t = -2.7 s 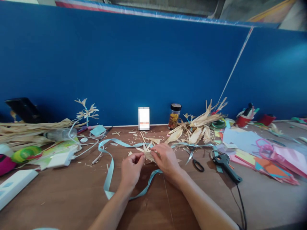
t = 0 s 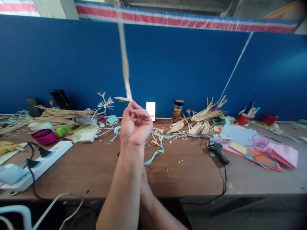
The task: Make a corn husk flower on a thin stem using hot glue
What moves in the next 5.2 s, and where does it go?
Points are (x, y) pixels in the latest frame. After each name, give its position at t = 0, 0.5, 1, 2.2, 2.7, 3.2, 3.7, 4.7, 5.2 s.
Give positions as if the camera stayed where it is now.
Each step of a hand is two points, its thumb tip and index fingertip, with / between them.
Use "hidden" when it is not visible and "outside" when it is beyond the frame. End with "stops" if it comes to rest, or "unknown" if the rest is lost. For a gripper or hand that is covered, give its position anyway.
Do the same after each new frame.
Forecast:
corn husk flower on thin stem: (128, 100) (105, 97) (69, 93) (143, 120) (146, 123) stops
long corn husk strip: (124, 57) (95, 67) (51, 82) (158, 120) (160, 126) (162, 128) stops
black-handled scissors: hidden (111, 175) (157, 152) (157, 140) (154, 137) (155, 138) stops
right hand: (131, 163)/(132, 156) (105, 183)/(112, 174) (157, 156)/(157, 144) (152, 141)/(153, 140) stops

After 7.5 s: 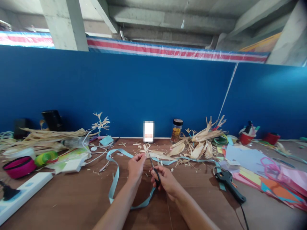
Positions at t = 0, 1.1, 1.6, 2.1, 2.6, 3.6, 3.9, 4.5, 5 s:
corn husk flower on thin stem: (145, 149) (146, 150) (146, 150) (146, 150) (146, 151) (147, 152) (149, 150) (134, 167) (147, 168)
long corn husk strip: (161, 156) (161, 157) (161, 159) (161, 160) (159, 165) stops
black-handled scissors: (155, 172) (156, 172) (157, 172) (156, 172) (159, 172) (187, 178) (189, 179) stops
left hand: (147, 154)/(147, 154) (147, 154)/(146, 154) (147, 154)/(147, 154) (148, 156)/(148, 155) (147, 156)/(147, 156) (148, 156)/(146, 156) (150, 154)/(149, 155) (133, 172)/(133, 177) (145, 172)/(144, 176)
right hand: (153, 170)/(151, 171) (152, 169)/(152, 172) (152, 171)/(152, 175) (153, 169)/(152, 172) (156, 170)/(158, 169) (195, 180)/(190, 173) (194, 179)/(191, 172) (133, 170)/(133, 173) (145, 170)/(146, 172)

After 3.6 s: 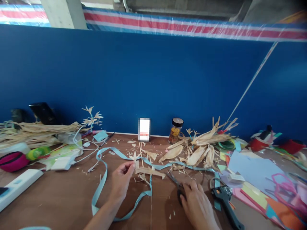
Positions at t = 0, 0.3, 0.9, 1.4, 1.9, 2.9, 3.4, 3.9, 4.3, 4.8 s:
corn husk flower on thin stem: (135, 159) (136, 159) (113, 183) (130, 182) (142, 179) (138, 181) (140, 187) (139, 189) stops
left hand: (135, 165)/(134, 163) (136, 165)/(135, 164) (111, 189)/(113, 192) (127, 187)/(127, 190) (136, 188)/(139, 189) (134, 189)/(137, 188) (134, 197)/(136, 196) (135, 199)/(135, 202) (136, 199)/(135, 201) (135, 196)/(135, 195)
right hand: (186, 194)/(182, 184) (185, 194)/(184, 183) (106, 192)/(109, 192) (127, 185)/(129, 186) (143, 181)/(143, 185) (139, 182)/(141, 181) (140, 189)/(143, 187) (140, 191)/(145, 188) (139, 192)/(144, 189) (141, 191)/(141, 189)

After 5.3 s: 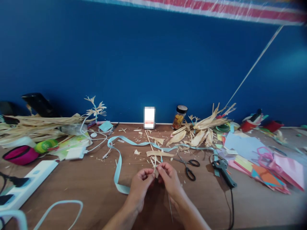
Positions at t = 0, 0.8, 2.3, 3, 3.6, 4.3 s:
corn husk flower on thin stem: (155, 167) (159, 164) (160, 162) stops
left hand: (156, 173)/(154, 173) (154, 174)/(153, 169) (160, 175)/(159, 178) (159, 172)/(159, 177) (160, 171)/(159, 176) (161, 169)/(162, 172)
right hand: (159, 166)/(158, 169) (161, 165)/(162, 165) (163, 164)/(163, 164) (162, 164)/(162, 163) (162, 164)/(163, 164) (164, 163)/(167, 159)

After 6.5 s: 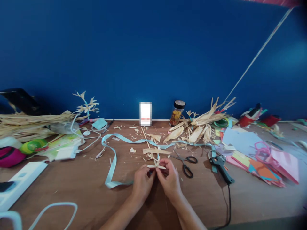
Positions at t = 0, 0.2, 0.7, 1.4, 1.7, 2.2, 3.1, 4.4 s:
corn husk flower on thin stem: (157, 165) (156, 165) (156, 166) (157, 166) (157, 166) (156, 166) (157, 164) (151, 160)
left hand: (155, 171)/(158, 170) (156, 172)/(158, 172) (154, 172)/(156, 175) (154, 172)/(157, 174) (154, 173)/(157, 174) (153, 172)/(156, 174) (155, 171)/(157, 172) (149, 166)/(151, 164)
right hand: (159, 169)/(160, 163) (159, 169)/(160, 163) (159, 169)/(160, 162) (159, 169)/(161, 161) (159, 169)/(161, 161) (159, 169)/(160, 161) (159, 169)/(163, 157) (155, 171)/(155, 177)

